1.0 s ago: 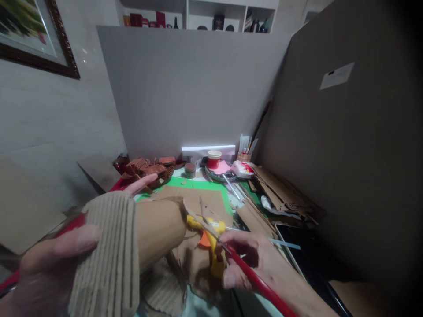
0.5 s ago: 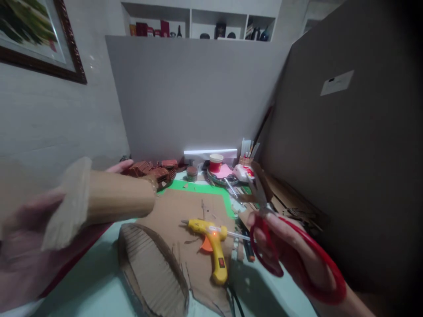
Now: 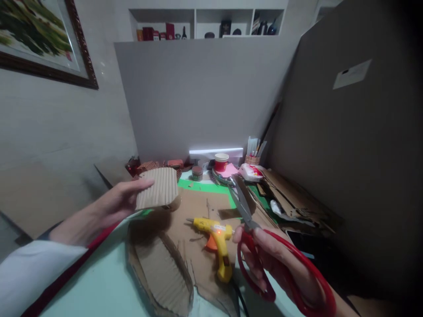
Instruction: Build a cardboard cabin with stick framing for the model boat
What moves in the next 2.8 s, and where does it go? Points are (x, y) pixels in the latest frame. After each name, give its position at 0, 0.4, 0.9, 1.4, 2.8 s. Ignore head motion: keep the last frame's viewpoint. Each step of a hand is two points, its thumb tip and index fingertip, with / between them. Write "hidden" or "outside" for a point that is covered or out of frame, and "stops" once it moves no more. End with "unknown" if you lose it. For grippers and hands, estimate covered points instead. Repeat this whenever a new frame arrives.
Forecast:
red-handled scissors: (256, 236) (255, 243) (262, 267) (257, 284) (263, 266)
cardboard cabin with corrugated roof: (159, 192) (176, 202) stops
thin brown cardboard scrap: (246, 195) (241, 204) (237, 216) hidden hidden
left hand: (157, 182)/(166, 180) (181, 188)/(185, 189) (179, 170)/(178, 168) (251, 236)/(248, 241) (135, 221)/(140, 215)
right hand: (252, 227)/(240, 252) (260, 232)/(235, 258) (294, 255)/(239, 311) (251, 287)/outside (283, 245)/(239, 307)

